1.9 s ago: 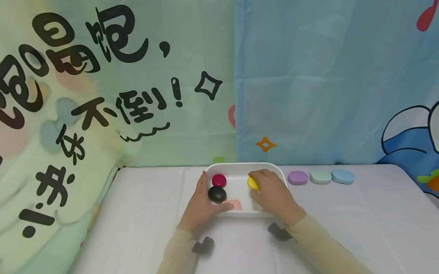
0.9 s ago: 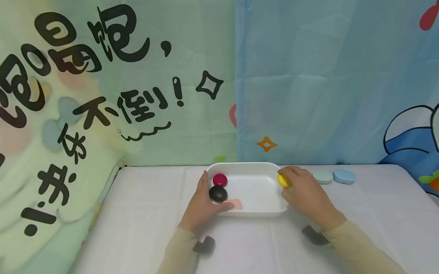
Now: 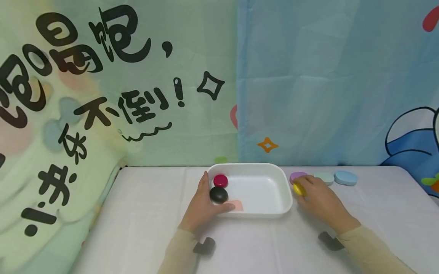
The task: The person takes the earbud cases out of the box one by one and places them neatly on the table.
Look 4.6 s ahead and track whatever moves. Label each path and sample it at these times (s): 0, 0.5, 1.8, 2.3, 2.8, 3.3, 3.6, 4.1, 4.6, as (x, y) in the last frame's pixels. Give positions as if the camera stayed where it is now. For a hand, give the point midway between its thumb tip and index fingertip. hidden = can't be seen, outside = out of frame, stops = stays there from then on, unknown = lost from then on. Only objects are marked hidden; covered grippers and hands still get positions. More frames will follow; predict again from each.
right hand: (304, 185) (306, 189) (301, 182) (280, 177) (258, 177) (244, 178) (239, 180) (233, 190) (239, 183)

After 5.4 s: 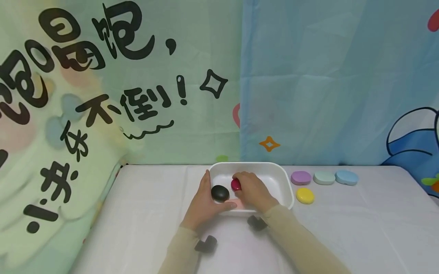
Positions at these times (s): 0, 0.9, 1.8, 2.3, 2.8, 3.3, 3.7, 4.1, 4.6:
crimson round earbud case: (236, 184) (246, 182) (271, 176) (288, 179) (303, 183) (316, 187) (321, 190) (323, 194) (323, 197)
right hand: (248, 181) (255, 178) (279, 174) (296, 176) (309, 181) (320, 185) (325, 187) (326, 190) (327, 194)

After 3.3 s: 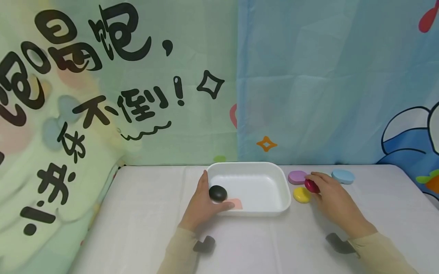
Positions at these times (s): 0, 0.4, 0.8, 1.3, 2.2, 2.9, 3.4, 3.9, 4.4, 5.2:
crimson round earbud case: (312, 186) (318, 189) (319, 192) stops
right hand: (317, 184) (321, 186) (323, 189) (323, 193) (314, 183) (284, 178) (264, 180) (250, 182) (241, 184) (230, 187)

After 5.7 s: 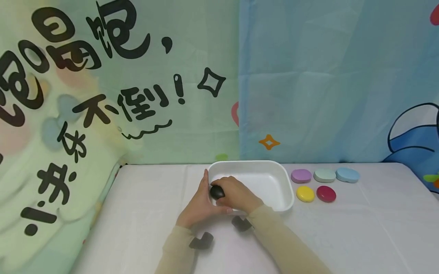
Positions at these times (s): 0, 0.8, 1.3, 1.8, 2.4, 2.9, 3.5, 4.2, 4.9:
black oval earbud case: (217, 192) (221, 188) (230, 186) (241, 184) (258, 184) (275, 191) (297, 199) (307, 210) (306, 214)
right hand: (230, 189) (234, 184) (241, 182) (251, 180) (266, 182) (281, 187) (302, 196) (310, 209) (309, 213)

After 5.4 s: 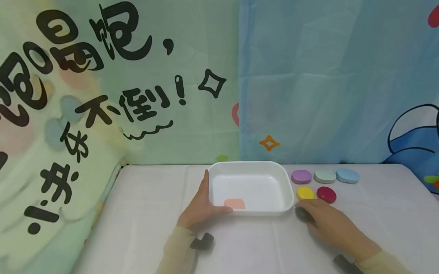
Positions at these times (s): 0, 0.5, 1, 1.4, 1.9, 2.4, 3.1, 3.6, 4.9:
right hand: (309, 213) (308, 206) (299, 193) (284, 188) (264, 188) (251, 190) (239, 198) (242, 198) (247, 191)

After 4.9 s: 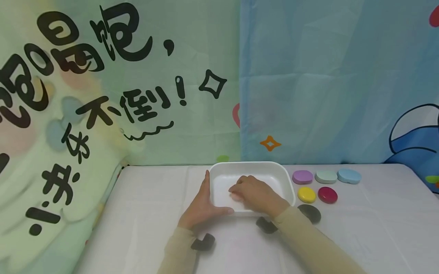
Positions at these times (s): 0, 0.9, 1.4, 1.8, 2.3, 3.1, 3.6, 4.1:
pink earbud case: (235, 196) (249, 186) (261, 185) (271, 185) (284, 188) (310, 199) (323, 209) (329, 215)
right hand: (248, 191) (260, 188) (274, 188) (283, 190) (295, 193) (318, 204) (325, 208) (331, 211)

